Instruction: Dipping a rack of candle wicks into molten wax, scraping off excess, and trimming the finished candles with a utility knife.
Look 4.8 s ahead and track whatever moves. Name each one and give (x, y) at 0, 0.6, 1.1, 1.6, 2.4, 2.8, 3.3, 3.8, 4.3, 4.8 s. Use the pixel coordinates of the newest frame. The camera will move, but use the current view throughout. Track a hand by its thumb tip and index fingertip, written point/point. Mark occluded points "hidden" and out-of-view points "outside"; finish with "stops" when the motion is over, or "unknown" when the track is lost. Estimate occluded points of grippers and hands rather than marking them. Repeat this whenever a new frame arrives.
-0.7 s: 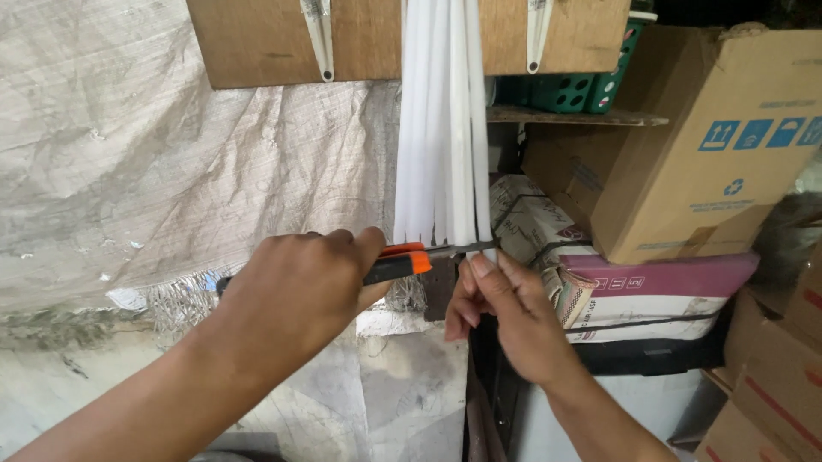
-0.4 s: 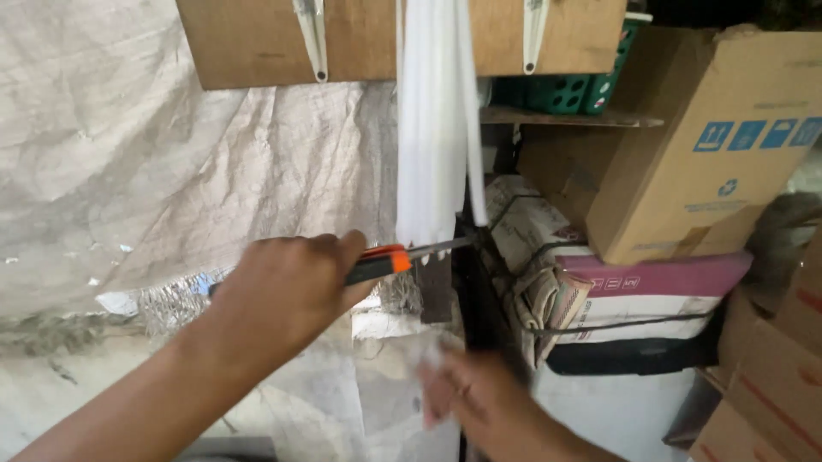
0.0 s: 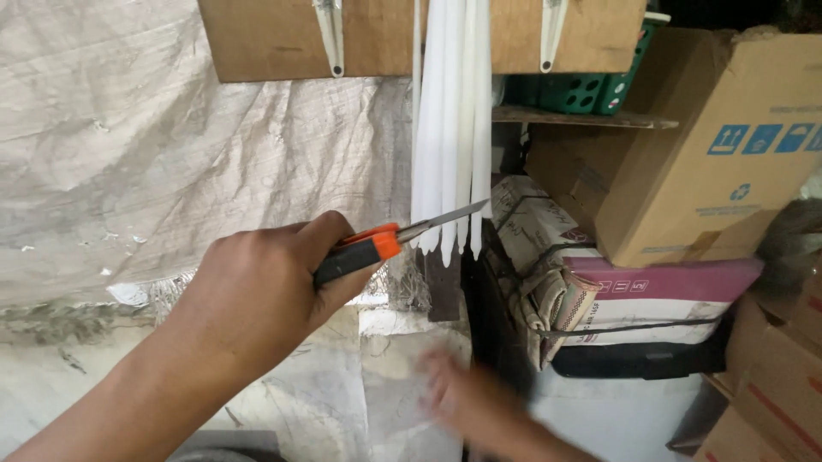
orange and black utility knife: (349, 258) (462, 138) (424, 122) (401, 164) (384, 261) (389, 263) (397, 257) (390, 257) (383, 254) (370, 256)
bunch of long white candles: (453, 128) (455, 95) (451, 124) (460, 132) (461, 139) (461, 130) (464, 127) (455, 127) stops
left hand: (371, 276)/(335, 258) (477, 158)/(427, 159) (435, 163)/(407, 143) (438, 198)/(424, 181) (391, 289)/(358, 255) (400, 288)/(360, 262) (397, 268)/(376, 264) (400, 280)/(361, 260) (403, 278)/(358, 257) (376, 280)/(345, 253)
right hand: (421, 405)/(420, 369) (458, 224)/(480, 215) (453, 266)/(450, 257) (468, 112)/(443, 119) (488, 170)/(433, 210) (480, 253)/(454, 273) (491, 257)/(470, 275) (490, 265)/(476, 256) (472, 250)/(444, 256) (474, 256)/(448, 268)

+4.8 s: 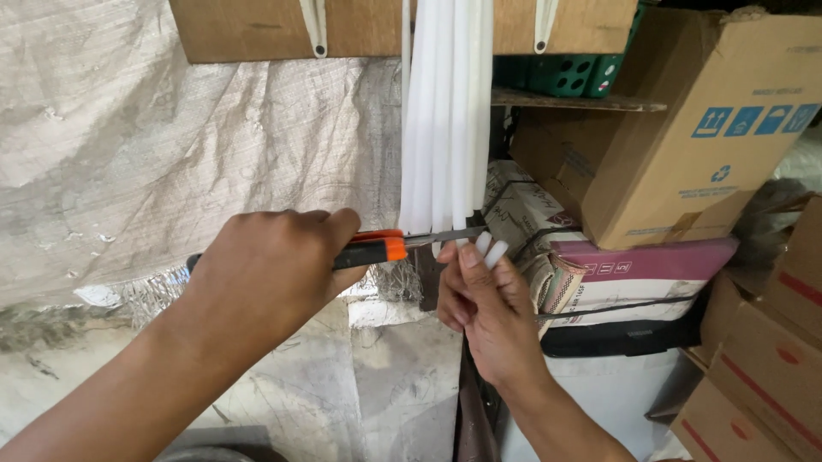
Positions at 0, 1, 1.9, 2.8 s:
orange and black utility knife: (357, 252) (293, 251) (380, 229) (397, 295)
left hand: (364, 276)/(330, 249) (323, 262)/(275, 278) (416, 250)/(362, 266) (398, 297)/(408, 316)
right hand: (467, 249)/(440, 263) outside/(365, 433) (464, 192)/(455, 175) (481, 185)/(458, 206)

